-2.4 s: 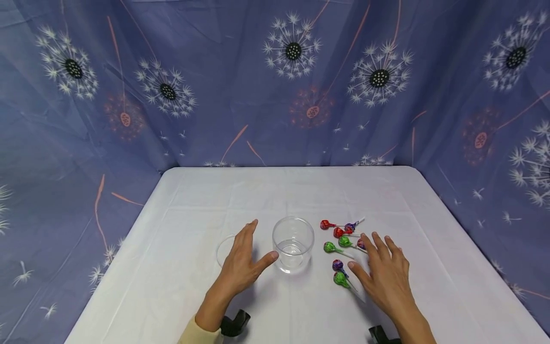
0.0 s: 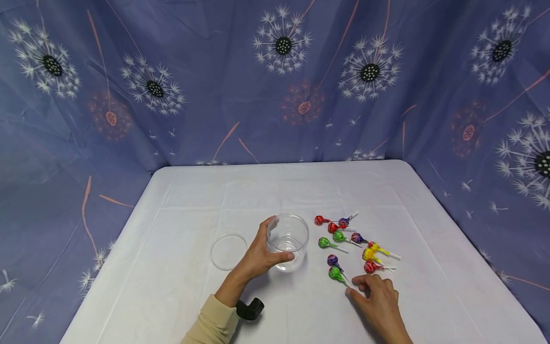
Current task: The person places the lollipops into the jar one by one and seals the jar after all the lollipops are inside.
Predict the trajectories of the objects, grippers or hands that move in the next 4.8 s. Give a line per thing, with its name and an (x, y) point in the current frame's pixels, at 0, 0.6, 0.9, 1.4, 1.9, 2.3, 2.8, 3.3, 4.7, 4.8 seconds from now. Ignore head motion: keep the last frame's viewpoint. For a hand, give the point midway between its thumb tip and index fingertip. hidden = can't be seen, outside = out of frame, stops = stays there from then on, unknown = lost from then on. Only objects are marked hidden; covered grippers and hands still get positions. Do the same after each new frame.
green lollipop: (336, 274) (336, 274) (336, 274) (337, 273) (341, 269) (334, 252) (323, 235) (303, 226) (285, 237) (287, 238)
right hand: (356, 289) (356, 290) (357, 290) (359, 284) (365, 276) (359, 259) (348, 239) (327, 226) (294, 227) (293, 228)

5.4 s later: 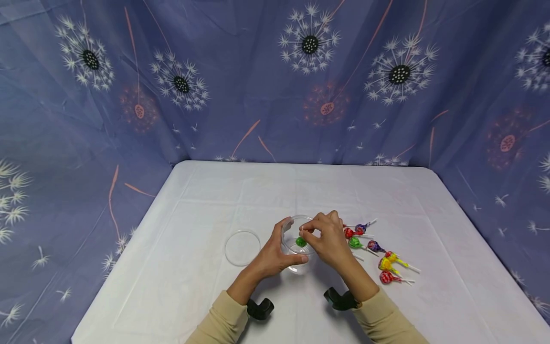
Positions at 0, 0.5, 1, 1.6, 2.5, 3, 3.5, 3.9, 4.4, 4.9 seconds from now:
right hand: (306, 232) (305, 233) (307, 231) (344, 229) (402, 251) (412, 267) (412, 278) stops

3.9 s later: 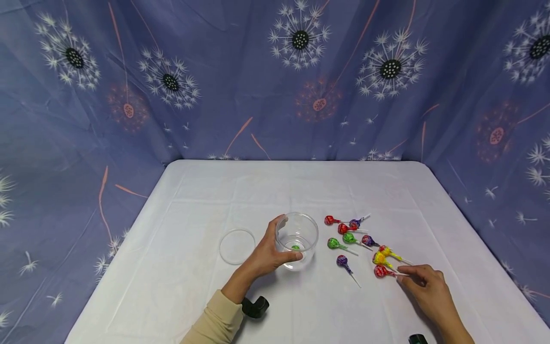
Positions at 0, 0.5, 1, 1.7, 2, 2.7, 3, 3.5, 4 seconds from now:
red lollipop: (381, 271) (380, 272) (380, 271) (381, 268) (380, 262) (360, 239) (344, 230) (320, 222) (301, 224)
right hand: (405, 274) (405, 275) (404, 275) (406, 273) (406, 267) (385, 243) (373, 233) (345, 223) (324, 220)

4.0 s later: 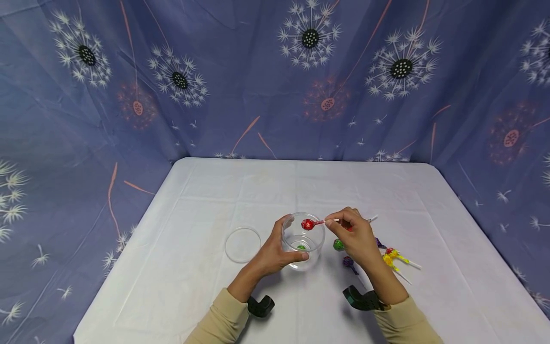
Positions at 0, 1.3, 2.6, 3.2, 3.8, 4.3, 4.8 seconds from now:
red lollipop: (308, 225) (301, 241) (305, 237) stops
right hand: (331, 221) (307, 232) (331, 224) (369, 226) (399, 244) (405, 260) (407, 271)

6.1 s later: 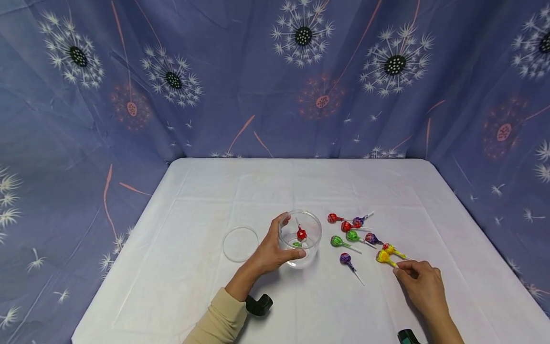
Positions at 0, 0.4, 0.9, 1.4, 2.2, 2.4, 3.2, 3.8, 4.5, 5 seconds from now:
yellow lollipop: (383, 257) (382, 258) (382, 249) (363, 235) (321, 221) (313, 221) (299, 231) (298, 234) (298, 239) (287, 239)
right hand: (404, 270) (405, 267) (403, 259) (385, 240) (342, 221) (333, 219) (309, 223) (303, 226) stops

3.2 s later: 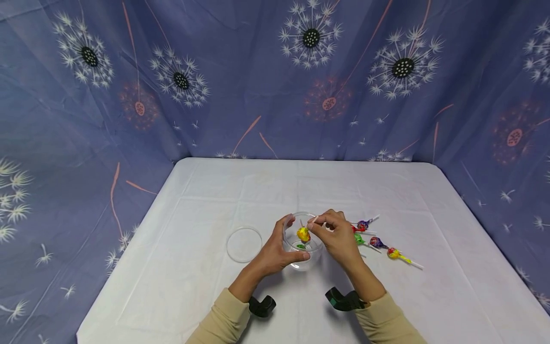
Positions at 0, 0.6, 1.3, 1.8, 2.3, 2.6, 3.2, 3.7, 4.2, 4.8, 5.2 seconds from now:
yellow lollipop: (303, 233) (303, 236) (302, 241) (291, 240) stops
right hand: (314, 225) (308, 228) (307, 232) (307, 228) (326, 221) (351, 223) (407, 235) (417, 248) (418, 259) (418, 263) (419, 264)

